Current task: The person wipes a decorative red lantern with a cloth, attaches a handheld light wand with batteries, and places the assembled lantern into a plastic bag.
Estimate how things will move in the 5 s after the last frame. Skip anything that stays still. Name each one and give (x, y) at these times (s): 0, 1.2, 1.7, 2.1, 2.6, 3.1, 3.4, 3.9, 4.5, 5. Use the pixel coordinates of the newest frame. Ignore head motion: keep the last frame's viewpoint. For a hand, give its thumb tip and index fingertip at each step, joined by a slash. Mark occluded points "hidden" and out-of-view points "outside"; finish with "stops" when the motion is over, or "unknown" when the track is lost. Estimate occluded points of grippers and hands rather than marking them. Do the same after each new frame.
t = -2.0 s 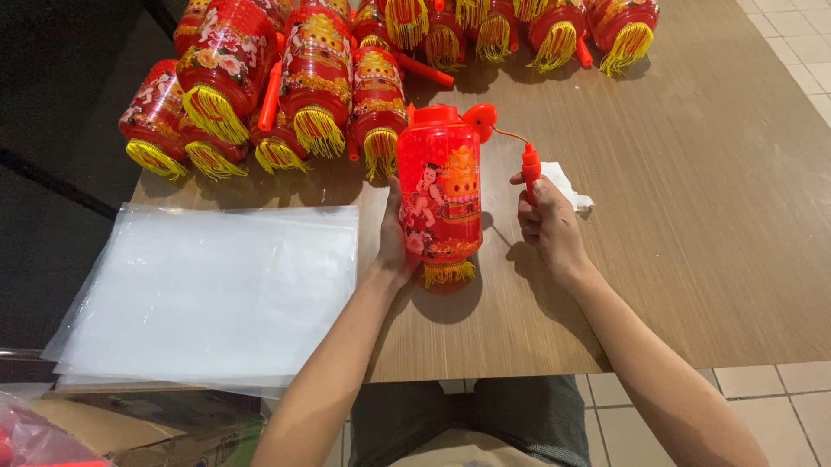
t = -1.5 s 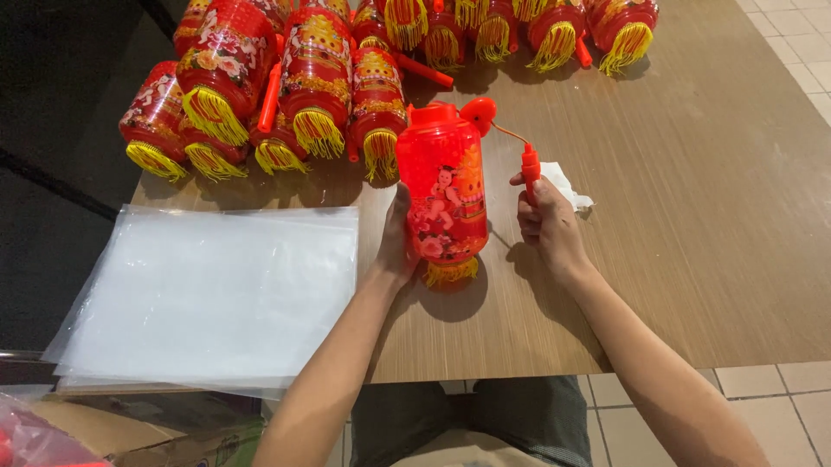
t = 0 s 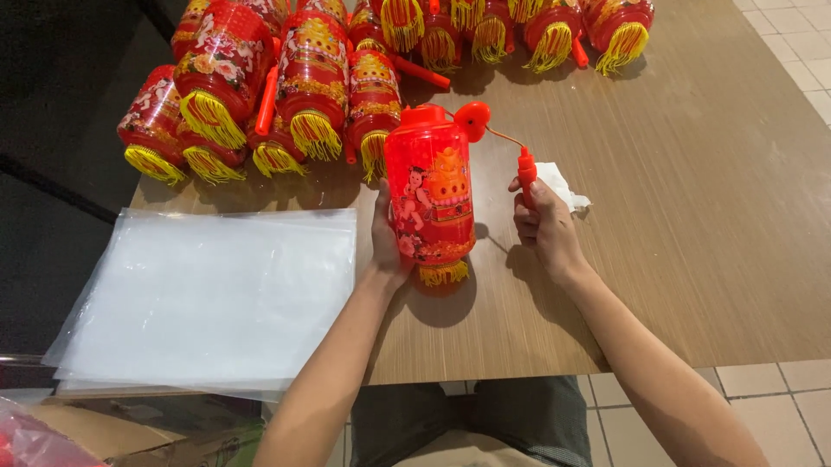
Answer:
red lantern with yellow tassel: (430, 193) (426, 176) (430, 194) (429, 179) (424, 168) (412, 164) (418, 165) (432, 180) (446, 172) (446, 172)
red wand handle tube: (527, 179) (590, 178) (523, 216) (499, 256) (530, 221) (521, 225) (518, 229) (508, 232) (497, 233) (486, 232)
left hand: (381, 179)/(421, 169) (453, 207)/(413, 150) (468, 233)/(490, 265) (474, 237)/(481, 220) (473, 236)/(460, 196) (460, 222)/(439, 185) (452, 225)/(443, 193) (457, 240)/(455, 214) (478, 245)/(469, 223) (476, 245)/(464, 227)
right hand: (537, 179)/(512, 190) (598, 194)/(564, 185) (532, 232)/(505, 226) (500, 264)/(485, 253) (526, 229)/(520, 220) (519, 232)/(503, 230) (513, 246)/(506, 215) (500, 243)/(496, 218) (487, 243)/(486, 222) (490, 231)/(486, 222)

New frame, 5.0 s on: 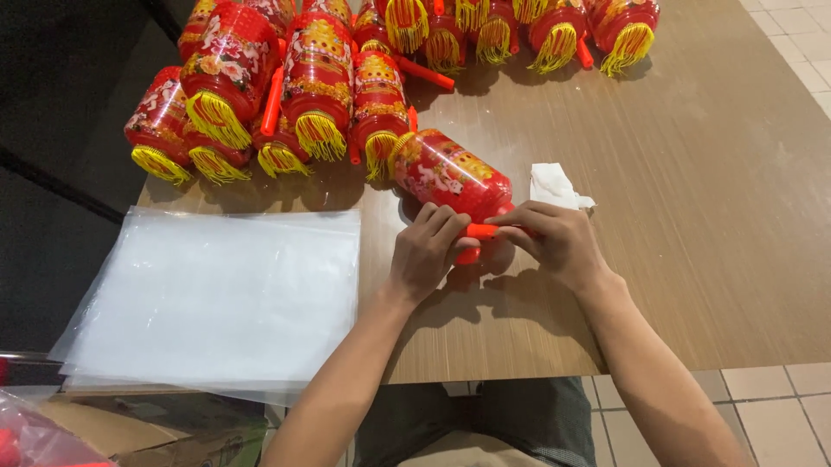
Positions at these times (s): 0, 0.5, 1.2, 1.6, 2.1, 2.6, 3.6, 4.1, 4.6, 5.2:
red wand handle tube: (491, 232) (496, 227) (497, 227) (501, 230) (505, 229) (485, 217) (445, 207) (436, 196) (445, 199) (475, 218)
blue and white battery: hidden hidden hidden hidden (468, 228) (533, 203) (494, 221) (515, 252) stops
blue and white battery: hidden hidden hidden hidden hidden hidden hidden hidden (564, 247) (546, 243)
left hand: (480, 245)/(468, 227) (477, 238)/(468, 220) (477, 239)/(470, 221) (476, 237)/(473, 219) (467, 234)/(453, 235) (474, 229)/(456, 202) (418, 205)/(413, 175) (412, 198)/(406, 186) (424, 198)/(420, 189) (462, 223)/(447, 211)
right hand: (494, 231)/(491, 222) (497, 229)/(493, 213) (492, 232)/(493, 216) (486, 245)/(488, 213) (492, 238)/(493, 209) (506, 215)/(519, 197) (482, 228)/(479, 211) (516, 244)/(514, 238) (549, 268)/(544, 261) (528, 254)/(545, 236)

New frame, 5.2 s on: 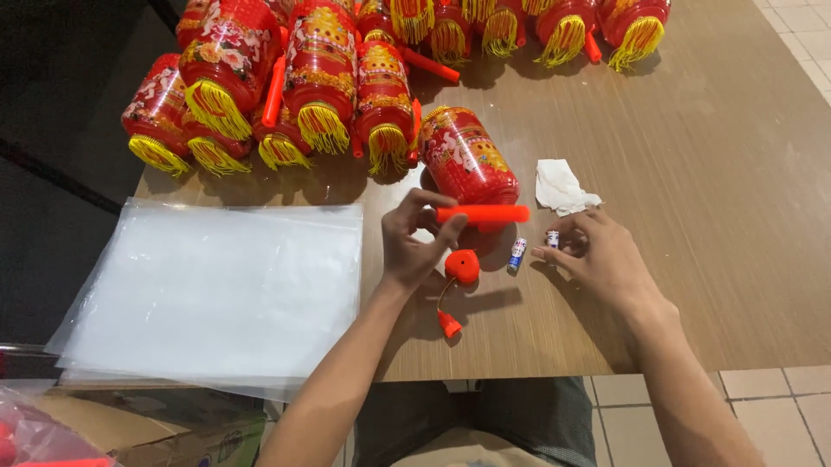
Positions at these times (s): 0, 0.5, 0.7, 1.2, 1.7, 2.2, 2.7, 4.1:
red wand handle tube: (482, 214) (553, 270) (553, 246) (572, 210) (522, 217) (516, 231) (514, 233) (518, 223)
blue and white battery: (552, 240) (545, 245) (542, 247) (534, 252) stops
left hand: (468, 219)/(453, 206) (513, 281)/(502, 268) (513, 262)/(503, 249) (456, 302)/(470, 292) (474, 228)/(479, 204) (472, 238)/(473, 219) (472, 239)/(474, 219) (467, 231)/(469, 210)
right hand: (533, 251)/(550, 233) (539, 256)/(529, 247) (538, 257)/(533, 238) (568, 217)/(540, 214) (510, 230)/(504, 206) (504, 235)/(500, 220) (498, 239)/(501, 223) (514, 230)/(519, 221)

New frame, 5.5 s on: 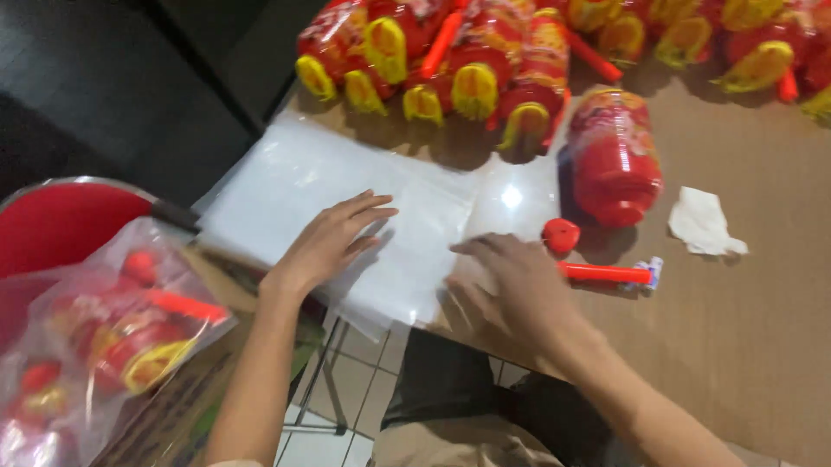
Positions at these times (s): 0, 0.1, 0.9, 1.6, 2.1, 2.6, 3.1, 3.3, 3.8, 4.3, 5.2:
red lantern with yellow tassel: (613, 156) (613, 156) (617, 151) (539, 182) (495, 198) (478, 216) (486, 211) (491, 197) (501, 177) (502, 160) (506, 179)
red wand handle tube: (608, 274) (608, 274) (608, 274) (608, 274) (608, 274) (608, 274) (665, 306) (808, 244) hidden hidden (696, 265)
clear plastic bag: (344, 221) (349, 220) (393, 220) (440, 208) (460, 223) (445, 253) (453, 251) (476, 236) (490, 220) (511, 208) (545, 159)
left hand: (381, 239)/(398, 217) (392, 248)/(402, 225) (431, 184)/(437, 170) (436, 149)/(434, 140) (477, 253)/(511, 128) (486, 226)/(478, 169) (487, 256)/(523, 143) (495, 256)/(530, 118) (515, 253)/(517, 106) (519, 238)/(501, 81) (522, 92)/outside
right hand: (459, 282)/(452, 250) (411, 266)/(421, 232) (593, 165)/(640, 115) (565, 238)/(576, 140) (529, 250)/(544, 181) (602, 208)/(606, 176) (585, 260)/(604, 208) (672, 193)/(701, 153) (699, 178)/(772, 142) (641, 171)/(704, 114) (694, 97)/(702, 52)

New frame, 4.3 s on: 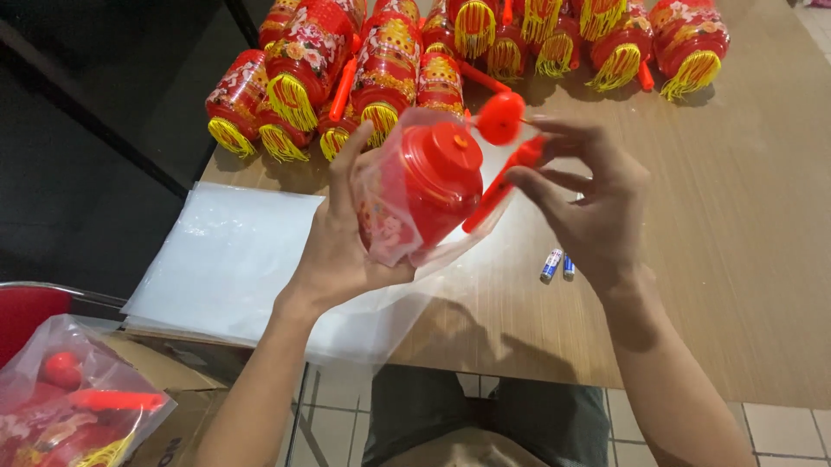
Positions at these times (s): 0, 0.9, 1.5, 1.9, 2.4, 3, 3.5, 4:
red lantern with yellow tassel: (418, 188) (426, 204) (447, 191) (468, 197) (468, 222) (466, 236) (456, 245) (463, 239)
red wand handle tube: hidden (463, 258) (488, 235) (525, 242) (528, 239) (536, 257) (521, 270) (527, 269)
clear plastic bag: (405, 233) (431, 184) (469, 150) (493, 156) (481, 182) (473, 189) (462, 199) (469, 213)
left hand: (428, 257)/(368, 130) (397, 133)/(343, 62) (390, 101)/(390, 83) (408, 173)/(406, 160) (464, 157)/(453, 145) (431, 148)/(434, 143) (426, 157)/(428, 141) (424, 162)/(437, 141)
right hand: (505, 178)/(537, 124) (528, 112)/(533, 73) (538, 133)/(531, 94) (574, 118)/(564, 111) (543, 118)/(541, 104) (536, 134)/(531, 121) (508, 163)/(526, 125) (544, 162)/(547, 160)

